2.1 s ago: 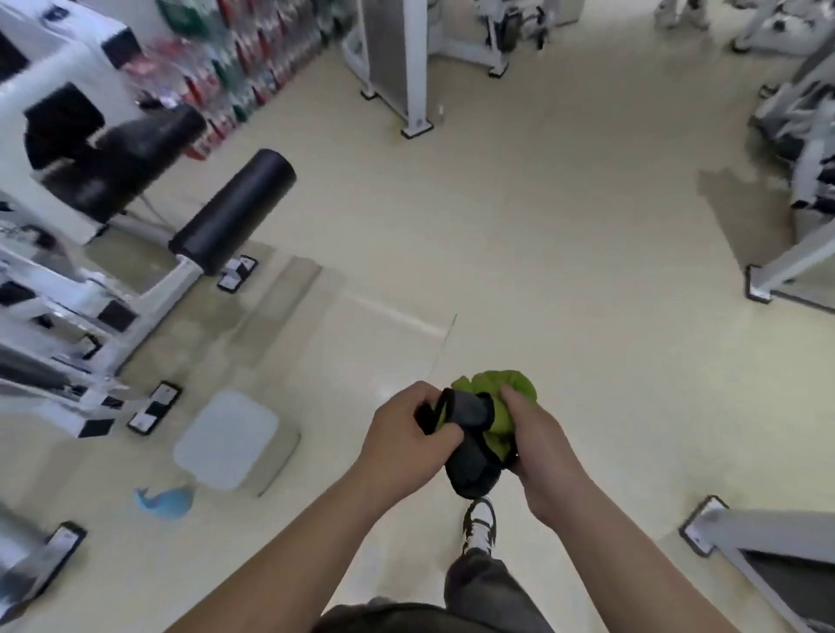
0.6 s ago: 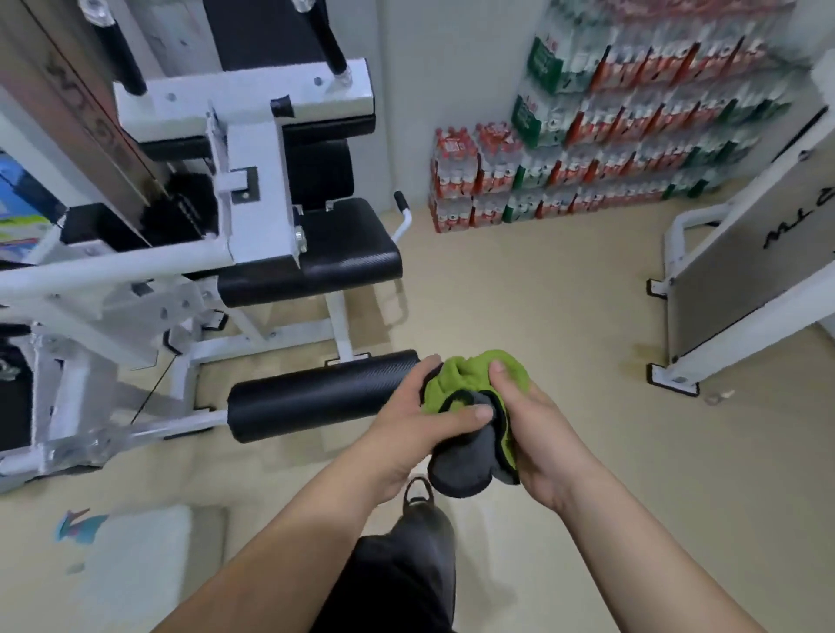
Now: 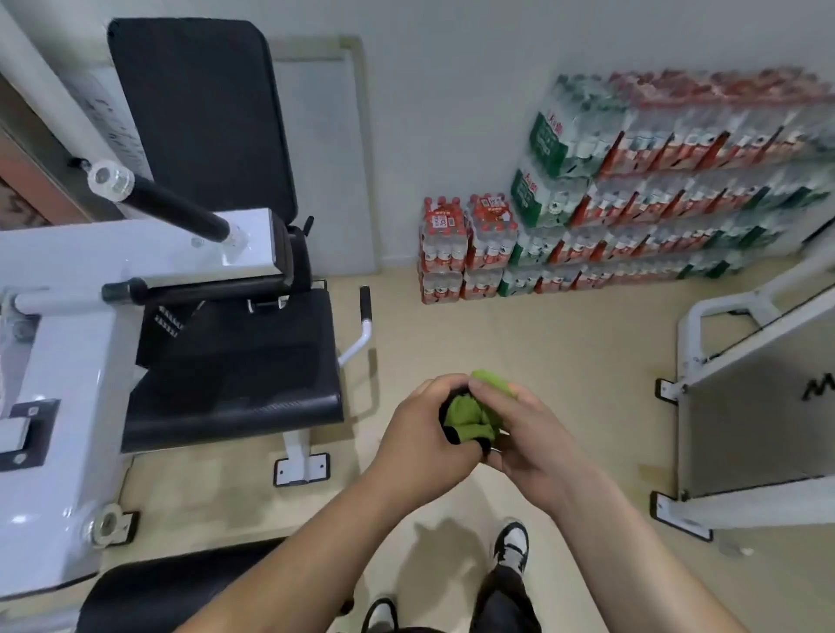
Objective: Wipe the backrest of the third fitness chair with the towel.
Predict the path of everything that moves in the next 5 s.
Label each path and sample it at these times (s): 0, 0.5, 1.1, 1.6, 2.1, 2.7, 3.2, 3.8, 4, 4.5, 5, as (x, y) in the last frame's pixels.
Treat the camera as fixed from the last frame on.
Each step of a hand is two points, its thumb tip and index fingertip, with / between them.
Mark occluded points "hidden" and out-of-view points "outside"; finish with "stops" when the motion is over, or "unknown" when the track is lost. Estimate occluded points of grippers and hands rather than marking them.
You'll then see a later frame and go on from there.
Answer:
green and dark gray towel: (470, 412) (451, 242) (338, 112) (197, 55) (247, 20) (236, 78) (238, 67) (154, 9) (227, 3) (202, 13) (185, 34)
left hand: (470, 446)/(485, 388) (463, 255)/(422, 229) (350, 115)/(326, 97) (200, 52)/(170, 46) (265, 37)/(240, 11) (237, 97)/(219, 63) (264, 61)/(222, 64) (167, 9)/(151, 5) (238, 8)/(227, 3) (212, 27)/(196, 7) (201, 42)/(186, 33)
right hand: (468, 385)/(471, 385) (441, 226)/(439, 223) (329, 98)/(330, 101) (237, 13)/(234, 26) (242, 24)/(231, 25) (244, 21)/(230, 26) (245, 22)/(231, 28) (245, 26)/(233, 28) (247, 31)/(237, 27) outside/(219, 19) (184, 21)/(191, 29)

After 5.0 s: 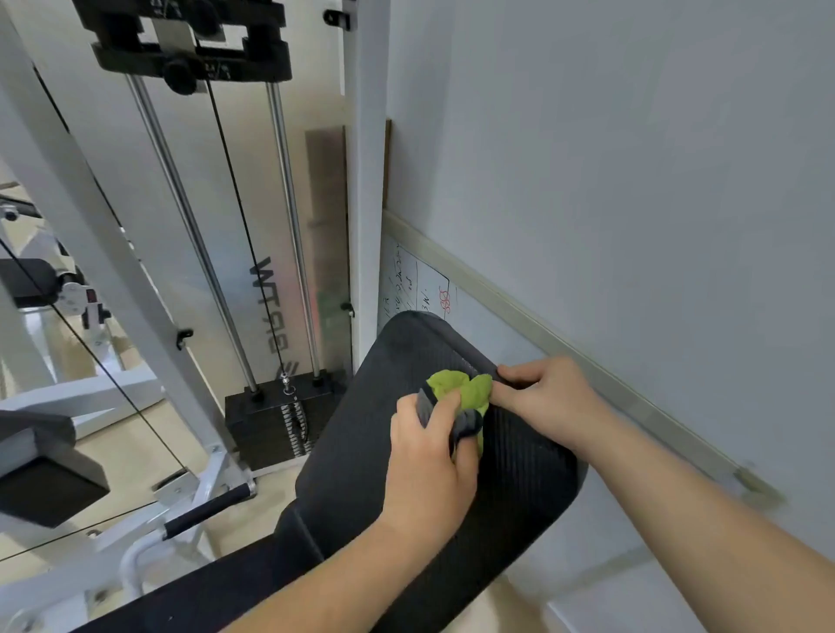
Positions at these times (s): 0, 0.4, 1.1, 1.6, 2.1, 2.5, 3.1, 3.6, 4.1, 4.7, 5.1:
green and dark gray towel: (457, 403) (476, 331) (532, 565) (407, 587) (390, 505) (358, 404) (311, 468) (382, 552) (384, 580) (391, 307) (342, 394)
left hand: (465, 435)/(463, 398) (476, 322)/(474, 304) (542, 589)/(531, 545) (408, 583)/(393, 553) (395, 536)/(384, 497) (363, 418)/(354, 404) (301, 462)/(300, 461) (387, 555)/(378, 547) (372, 572)/(367, 564) (388, 309)/(394, 325) (346, 385)/(350, 399)
right hand: (476, 385)/(489, 373) (499, 382)/(496, 379) (570, 441)/(560, 417) (545, 494)/(588, 439) (452, 447)/(451, 425) (398, 425)/(403, 406) (392, 440)/(397, 399) (419, 485)/(424, 479) (434, 457)/(426, 443) (390, 331)/(409, 323) (396, 335)/(410, 329)

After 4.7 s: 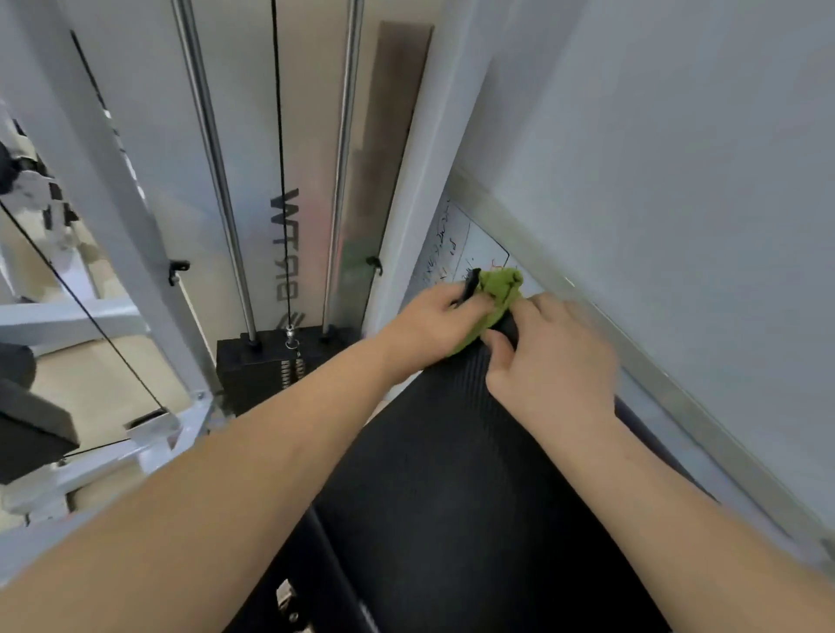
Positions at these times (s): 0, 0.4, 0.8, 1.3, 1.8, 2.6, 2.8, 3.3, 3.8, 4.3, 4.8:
green and dark gray towel: (491, 296) (393, 384) (403, 371) (409, 350) (341, 430) outside outside outside outside outside outside
left hand: (493, 300)/(485, 318) (402, 375)/(400, 390) (416, 367)/(420, 376) (401, 358)/(414, 356) (326, 461)/(331, 447) outside outside/(663, 566) (571, 625)/(640, 563) outside/(490, 595) outside/(484, 597) outside/(487, 604)
right hand: (492, 331)/(514, 322) (493, 335)/(513, 330) (443, 384)/(456, 341) (401, 426)/(427, 387) (397, 485)/(401, 464) outside outside outside outside outside outside

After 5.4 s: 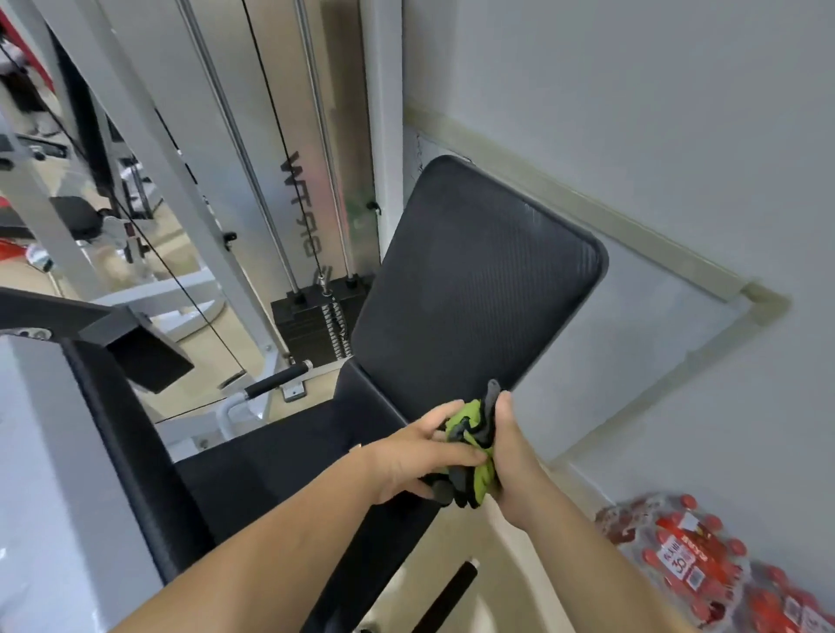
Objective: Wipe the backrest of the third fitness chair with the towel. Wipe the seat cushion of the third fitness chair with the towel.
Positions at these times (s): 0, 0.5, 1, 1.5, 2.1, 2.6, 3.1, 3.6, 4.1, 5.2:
green and dark gray towel: (470, 446) (371, 458) (334, 377) (353, 411) (406, 450) (386, 462) (400, 477) (342, 377) (345, 345) (387, 471)
left hand: (484, 459)/(473, 402) (385, 465)/(355, 460) (349, 372)/(333, 372) (359, 406)/(360, 414) (426, 442)/(415, 444) (398, 464)/(392, 466) (412, 481)/(404, 483) (347, 389)/(335, 384) (351, 335)/(350, 341) (409, 479)/(397, 470)
right hand: (503, 393)/(453, 424) (402, 389)/(399, 387) (371, 360)/(376, 355) (372, 368)/(375, 355) (375, 395)/(373, 367) (375, 395)/(369, 364) (375, 394)/(372, 367) (341, 354)/(348, 344) (347, 352)/(355, 342) (367, 401)/(367, 393)

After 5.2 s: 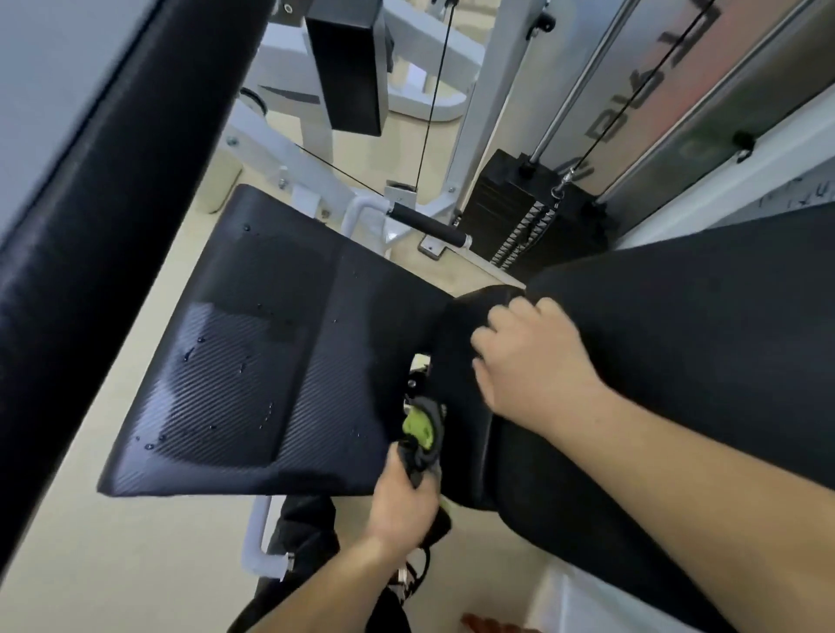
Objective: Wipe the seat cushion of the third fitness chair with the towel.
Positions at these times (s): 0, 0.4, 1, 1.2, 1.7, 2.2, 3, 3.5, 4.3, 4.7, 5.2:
green and dark gray towel: (420, 437) (408, 462) (419, 484) (430, 489) (352, 440) (374, 424) (384, 451) (256, 424) (369, 483) (357, 417) (374, 328)
left hand: (429, 471)/(428, 449) (424, 485)/(399, 462) (423, 488)/(402, 469) (448, 496)/(430, 467) (370, 482)/(365, 443) (398, 476)/(403, 438) (397, 485)/(392, 467) (278, 459)/(267, 424) (345, 507)/(370, 470) (379, 451)/(383, 406) (385, 368)/(383, 315)
right hand: (483, 366)/(494, 358) (474, 483)/(498, 456) (487, 474)/(506, 471) (487, 476)/(503, 467) (445, 499)/(452, 496) (427, 468)/(440, 464) (428, 464)/(430, 460) (390, 475)/(413, 451) (426, 468)/(433, 472) (426, 469)/(436, 466) (429, 339)/(429, 330)

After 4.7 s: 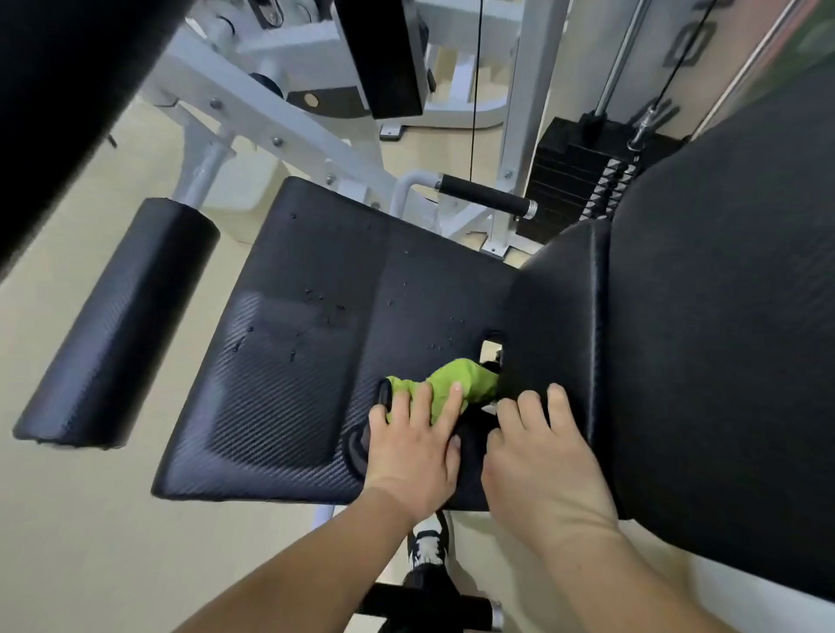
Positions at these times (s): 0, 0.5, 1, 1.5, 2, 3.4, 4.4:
green and dark gray towel: (424, 402) (434, 294) (453, 324) (378, 251) (317, 280) (494, 274) (383, 397)
left hand: (454, 442)/(453, 389) (450, 339)/(442, 278) (476, 351)/(498, 300) (405, 277)/(392, 250) (327, 302)/(313, 267) (492, 292)/(501, 271) (370, 421)/(377, 385)
right hand: (514, 458)/(526, 454) (497, 285)/(497, 279) (509, 273)/(520, 272) (502, 282)/(523, 279) (493, 290)/(521, 276) (506, 285)/(522, 273) (436, 419)/(431, 403)

